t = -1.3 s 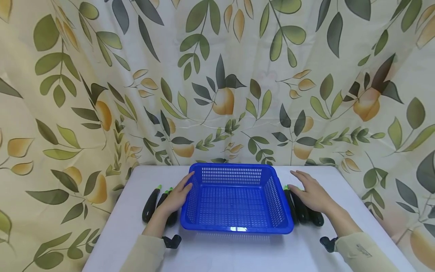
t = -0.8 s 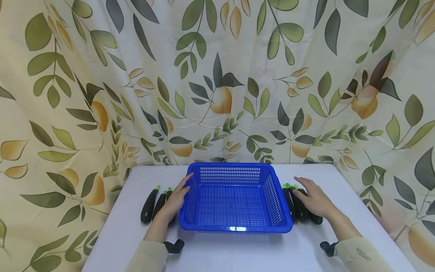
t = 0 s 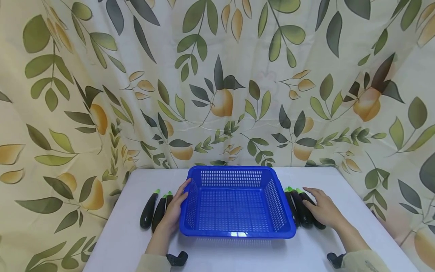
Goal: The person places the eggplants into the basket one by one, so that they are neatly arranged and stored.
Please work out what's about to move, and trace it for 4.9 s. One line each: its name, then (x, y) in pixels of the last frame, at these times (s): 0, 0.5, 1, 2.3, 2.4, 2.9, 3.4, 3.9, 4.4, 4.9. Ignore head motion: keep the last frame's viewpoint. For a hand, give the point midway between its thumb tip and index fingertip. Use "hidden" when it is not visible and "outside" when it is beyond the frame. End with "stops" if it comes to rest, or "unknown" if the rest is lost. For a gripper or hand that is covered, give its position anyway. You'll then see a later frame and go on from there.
dark purple eggplant: (311, 209) (312, 209) (311, 209) (305, 199) (304, 198) (297, 196) (291, 196) (284, 196) (277, 195) (273, 197)
right hand: (311, 194) (314, 198) (315, 199) (305, 189) (303, 188) (295, 186) (287, 185) (280, 185) (274, 185) (270, 188)

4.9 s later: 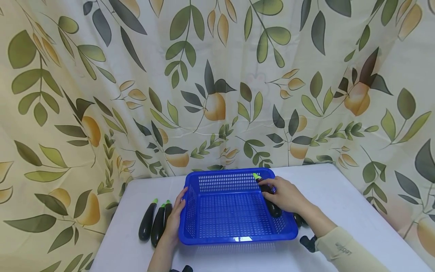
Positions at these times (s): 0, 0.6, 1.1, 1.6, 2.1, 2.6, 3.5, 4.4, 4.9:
dark purple eggplant: (269, 197) (266, 200) (262, 203) (262, 206) (262, 208) (263, 210) stops
right hand: (268, 189) (265, 191) (262, 195) (261, 198) (262, 200) (262, 202) (263, 203) (262, 203) (260, 200)

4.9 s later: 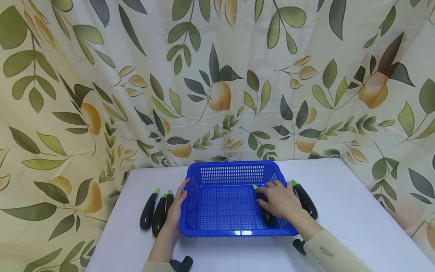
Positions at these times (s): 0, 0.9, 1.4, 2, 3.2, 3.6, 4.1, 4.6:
right hand: (264, 195) (274, 181) (287, 176) (298, 180) (308, 190) stops

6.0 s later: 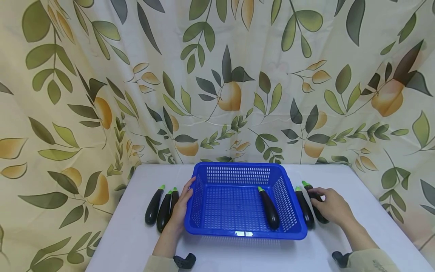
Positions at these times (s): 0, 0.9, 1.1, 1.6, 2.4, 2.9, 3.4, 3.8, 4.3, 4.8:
dark purple eggplant: (317, 204) (312, 194) (311, 192) (305, 189) (293, 190) (284, 191) (277, 195) (272, 197) (267, 199) (262, 202)
right hand: (319, 195) (313, 186) (312, 184) (305, 182) (292, 182) (283, 183) (276, 187) (271, 190) (267, 193) (262, 195)

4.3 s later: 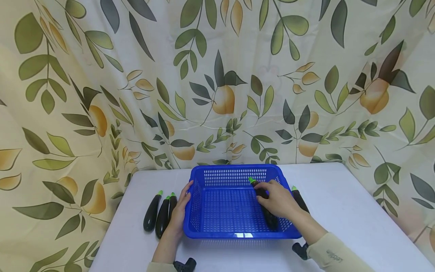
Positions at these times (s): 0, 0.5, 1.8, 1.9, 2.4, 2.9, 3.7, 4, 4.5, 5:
dark purple eggplant: (264, 199) (260, 202) (253, 206) (253, 206) (254, 207) stops
right hand: (264, 193) (260, 195) (254, 201) (254, 202) (255, 203) (257, 201) (257, 200) (256, 201) (257, 199) (260, 194)

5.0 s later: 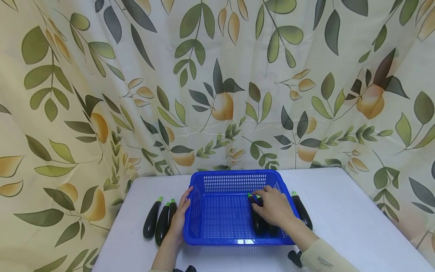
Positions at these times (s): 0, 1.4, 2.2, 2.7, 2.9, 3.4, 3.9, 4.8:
right hand: (260, 199) (288, 183) (305, 186) (306, 195) (306, 198) (304, 203) (302, 204) (306, 199)

